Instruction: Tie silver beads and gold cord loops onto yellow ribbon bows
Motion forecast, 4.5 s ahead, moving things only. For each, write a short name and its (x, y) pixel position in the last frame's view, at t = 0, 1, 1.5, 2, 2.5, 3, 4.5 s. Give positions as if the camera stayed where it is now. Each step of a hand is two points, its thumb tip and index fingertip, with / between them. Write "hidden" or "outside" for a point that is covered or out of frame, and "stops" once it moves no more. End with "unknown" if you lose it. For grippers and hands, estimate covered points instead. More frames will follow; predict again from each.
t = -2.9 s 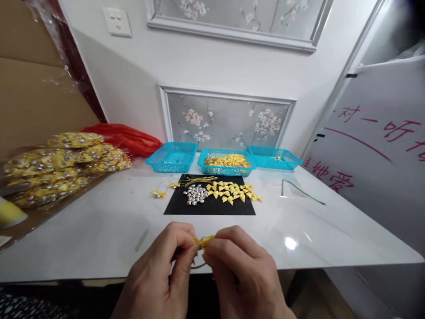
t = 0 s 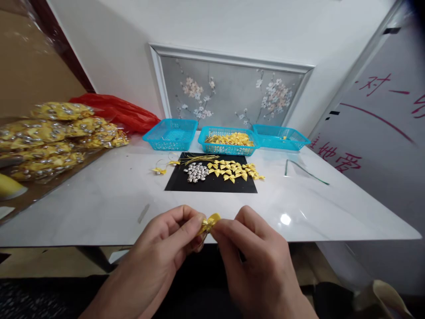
yellow ribbon bow with silver bead and gold cord loop: (209, 223) (207, 222) (207, 223) (208, 223) (210, 222) (215, 224) (208, 215)
left hand: (209, 212)/(203, 232) (205, 215)/(201, 232) (207, 217)/(201, 235) (212, 220)/(202, 237) (211, 213)/(202, 236) (211, 214)/(213, 229) (208, 217)/(208, 228)
right hand: (226, 228)/(212, 242) (221, 223)/(211, 232) (219, 223)/(209, 230) (217, 220)/(212, 230) (225, 214)/(219, 215) (221, 209)/(225, 235) (222, 213)/(213, 223)

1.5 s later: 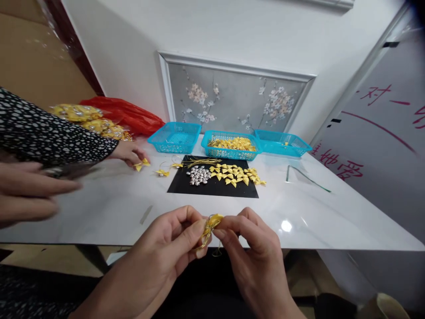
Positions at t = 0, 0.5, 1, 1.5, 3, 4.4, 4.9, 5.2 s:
yellow ribbon bow with silver bead and gold cord loop: (211, 225) (212, 225) (214, 224) (219, 227) (212, 217) (162, 207) (194, 218) (197, 223)
left hand: (211, 219)/(205, 236) (216, 222)/(206, 239) (215, 216)/(206, 237) (215, 216)/(217, 231) (212, 219)/(212, 230) (157, 208)/(149, 226) unknown
right hand: (223, 225)/(212, 232) (221, 223)/(216, 232) (228, 217)/(222, 218) (225, 212)/(228, 238) (226, 216)/(217, 225) unknown

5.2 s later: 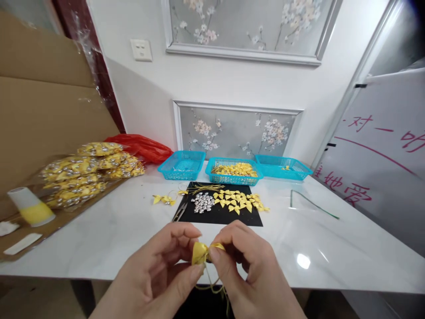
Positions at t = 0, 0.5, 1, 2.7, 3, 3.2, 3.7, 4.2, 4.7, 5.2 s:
yellow ribbon bow with silver bead and gold cord loop: (207, 253) (210, 257) (215, 250) (202, 279) (215, 245) (216, 242) (216, 246) (215, 253) (215, 255) (215, 258)
left hand: (201, 257)/(198, 246) (205, 263)/(205, 255) (205, 262)/(206, 260) (209, 281)/(205, 296) (216, 254)/(216, 263) (218, 249)/(219, 270) (216, 254)/(219, 266) (211, 250)/(212, 261) (212, 251)/(212, 265) (215, 258)/(217, 270)
right hand: (215, 250)/(213, 264) (216, 252)/(210, 266) (220, 263)/(206, 270) outside (223, 290)/(196, 273) (238, 259)/(223, 257) (233, 251)/(219, 255) (226, 254)/(215, 263) (228, 255)/(215, 264) (229, 254)/(216, 260)

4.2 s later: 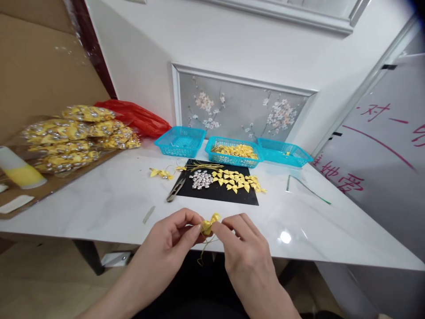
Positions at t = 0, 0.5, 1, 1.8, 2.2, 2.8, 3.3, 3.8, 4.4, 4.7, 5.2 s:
yellow ribbon bow with silver bead and gold cord loop: (210, 225) (210, 227) (210, 229) (208, 225) (207, 228) (210, 220) (214, 225) (212, 230) (211, 234) (211, 233) (219, 229)
left hand: (207, 222)/(206, 232) (207, 223)/(206, 236) (210, 229)/(211, 240) (207, 224)/(206, 233) (208, 224)/(207, 234) (204, 227)/(214, 234) (210, 227)/(214, 239) (208, 231)/(207, 244) (206, 235)/(204, 249) (203, 232)/(200, 240) (211, 233)/(209, 241)
right hand: (221, 226)/(209, 234) (222, 228)/(209, 235) (224, 227)/(210, 231) (224, 227)/(208, 233) (224, 229)/(205, 234) (219, 228)/(204, 231) (232, 216)/(223, 223) (303, 182)/(308, 187) (368, 188)/(375, 194) (329, 201)/(331, 199) (262, 232)/(254, 225)

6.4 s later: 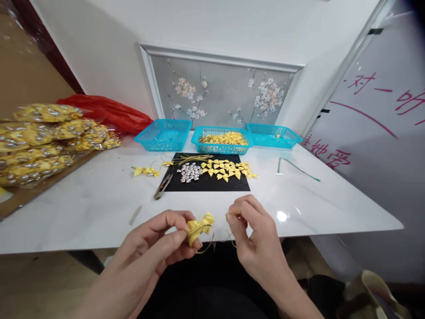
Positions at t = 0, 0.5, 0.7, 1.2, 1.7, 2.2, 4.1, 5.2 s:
yellow ribbon bow with silver bead and gold cord loop: (200, 228) (203, 226) (201, 228) (199, 223) (201, 221) (205, 217) (162, 230) (195, 225)
metal thread snips: (163, 185) (163, 185) (163, 185) (163, 185) (163, 185) (163, 185) hidden (207, 240)
left hand: (190, 228)/(187, 235) (197, 226)/(194, 237) (195, 229)/(193, 240) (203, 223)/(185, 238) (201, 221)/(201, 226) (200, 219)/(202, 223) (160, 233)/(167, 226) (191, 234)/(189, 227)
right hand: (232, 215)/(232, 228) (216, 214)/(218, 215) (207, 225)/(210, 233) (208, 224)/(205, 237) (217, 224)/(211, 237) (228, 224)/(229, 237) unknown

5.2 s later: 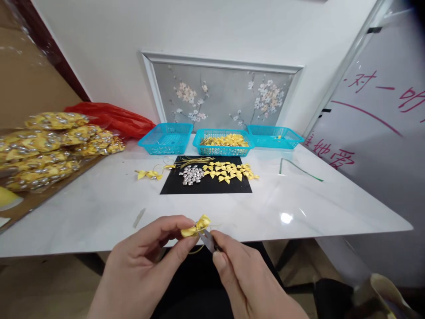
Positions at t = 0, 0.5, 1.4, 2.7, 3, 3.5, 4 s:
yellow ribbon bow with silver bead and gold cord loop: (197, 227) (199, 230) (202, 229) (204, 239) (204, 246) (196, 242) (198, 244)
metal thread snips: (209, 242) (212, 241) (223, 238) (225, 231) (225, 235) (217, 247) (211, 251)
left hand: (193, 235)/(191, 229) (195, 237)/(195, 230) (198, 242)/(199, 225) (194, 236)/(206, 239) (203, 232)/(203, 253) (191, 231)/(190, 249) (191, 228)/(192, 244)
right hand: (214, 260)/(204, 234) (217, 253)/(203, 238) (229, 251)/(219, 233) (213, 232)/(213, 245) (208, 236)/(209, 240) (222, 258)/(219, 244) (213, 258)/(214, 241)

